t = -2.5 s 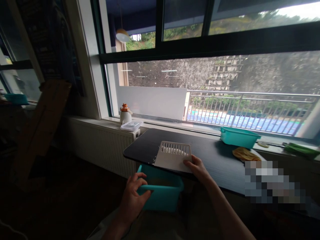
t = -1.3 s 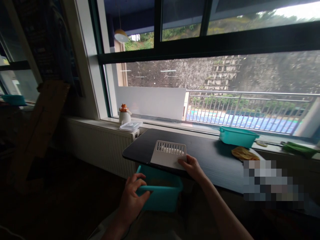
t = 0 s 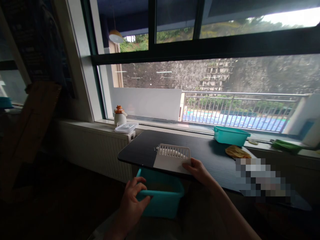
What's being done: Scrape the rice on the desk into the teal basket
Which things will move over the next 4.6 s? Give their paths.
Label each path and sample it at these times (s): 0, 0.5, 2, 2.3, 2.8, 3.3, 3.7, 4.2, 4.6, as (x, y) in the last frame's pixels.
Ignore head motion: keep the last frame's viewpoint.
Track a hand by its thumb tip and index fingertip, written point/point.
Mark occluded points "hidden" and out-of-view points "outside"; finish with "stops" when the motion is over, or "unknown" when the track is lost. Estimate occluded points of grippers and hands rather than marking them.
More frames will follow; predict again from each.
white slotted plastic scraper: (173, 157) (203, 153) (171, 151) (174, 153) (183, 156) (173, 150) (169, 152) (169, 154) (181, 157)
teal plastic basket: (160, 193) (183, 204) (179, 201) (180, 201) (179, 200) (177, 199) (175, 199) (174, 198) (178, 200)
left hand: (148, 194)/(147, 197) (168, 201)/(166, 204) (165, 200)/(163, 202) (164, 200)/(162, 201) (163, 199)/(162, 201) (162, 199)/(160, 201) (160, 199)/(159, 201) (160, 198)/(158, 200) (163, 200)/(162, 202)
right hand: (183, 164)/(181, 162) (211, 161)/(211, 160) (180, 157)/(179, 156) (183, 158)/(181, 158) (193, 161)/(191, 161) (181, 157)/(180, 156) (178, 157)/(177, 156) (178, 158)/(177, 157) (192, 163)/(190, 161)

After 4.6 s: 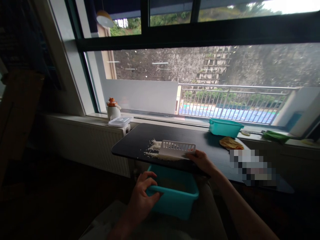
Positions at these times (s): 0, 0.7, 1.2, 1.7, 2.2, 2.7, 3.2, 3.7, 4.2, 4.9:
white slotted plastic scraper: (177, 149) (193, 152) (200, 151) (207, 155) (201, 152) (201, 155) (200, 152) (200, 155) (198, 157) (198, 151)
teal plastic basket: (173, 191) (186, 199) (188, 200) (189, 200) (187, 199) (186, 198) (186, 197) (186, 197) stops
left hand: (158, 191)/(157, 193) (170, 198)/(168, 198) (172, 198)/(170, 199) (173, 198)/(170, 199) (171, 197)/(168, 199) (172, 196)/(169, 198) (172, 196)/(169, 199) (172, 196)/(169, 198) (171, 197)/(169, 198) (171, 195)/(166, 198)
right hand: (188, 154)/(185, 153) (203, 158)/(201, 156) (210, 158)/(209, 157) (219, 162)/(215, 158) (213, 158)/(211, 154) (213, 160)/(211, 156) (211, 158)/(209, 154) (212, 161)/(208, 156) (212, 162)/(207, 157) (209, 157)/(207, 153)

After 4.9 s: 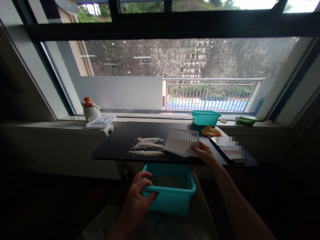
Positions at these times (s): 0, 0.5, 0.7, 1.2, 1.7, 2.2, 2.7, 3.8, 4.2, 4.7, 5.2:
white slotted plastic scraper: (182, 143) (183, 144) (181, 147) (183, 143) (181, 145) (181, 145) (182, 144) (179, 145) (177, 143) (175, 144) (177, 146)
right hand: (191, 147)/(190, 143) (193, 148)/(191, 144) (192, 150)/(190, 147) (193, 148)/(191, 145) (191, 149)/(190, 145) (191, 149)/(190, 146) (192, 148)/(190, 145) (190, 150)/(188, 147) stops

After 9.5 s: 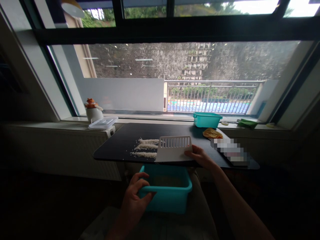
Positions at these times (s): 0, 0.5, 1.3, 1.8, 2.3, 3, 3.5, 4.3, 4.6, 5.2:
white slotted plastic scraper: (174, 149) (174, 147) (179, 144) (178, 145) (177, 148) (179, 145) (182, 143) (176, 148) (176, 148) (177, 145)
right hand: (186, 152)/(183, 148) (185, 151)/(182, 148) (188, 148)/(187, 144) (188, 150)/(186, 145) (188, 150)/(186, 147) (189, 149)/(187, 145) (190, 146)/(190, 143) (188, 151)/(186, 148) stops

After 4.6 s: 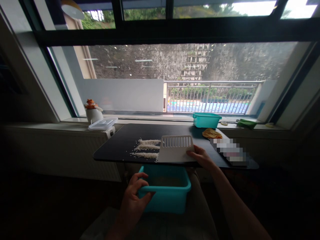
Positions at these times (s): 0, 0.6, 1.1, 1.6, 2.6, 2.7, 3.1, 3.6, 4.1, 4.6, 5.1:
white slotted plastic scraper: (176, 149) (177, 145) (176, 147) (173, 149) (170, 149) (169, 148) (169, 148) (166, 146) (165, 148) (164, 147) (160, 149)
teal plastic basket: (164, 188) (164, 188) (163, 188) (163, 188) (161, 188) (161, 188) (160, 188) (159, 188) (157, 187) (155, 187) (151, 186)
left hand: (153, 189)/(149, 192) (153, 189)/(149, 192) (152, 189)/(148, 192) (152, 189)/(148, 192) (149, 189)/(146, 192) (149, 189)/(145, 192) (148, 189)/(145, 191) (147, 189)/(144, 191) (145, 189)/(142, 191) (144, 188)/(141, 191) (140, 188)/(137, 190)
right hand: (187, 151)/(185, 148) (187, 150)/(185, 147) (187, 151)/(184, 148) (185, 153)/(182, 149) (180, 152)/(178, 148) (179, 152)/(177, 148) (179, 153)/(177, 150) (176, 150)/(174, 147) (175, 152)/(173, 149) (175, 152)/(172, 148) (171, 152)/(169, 148)

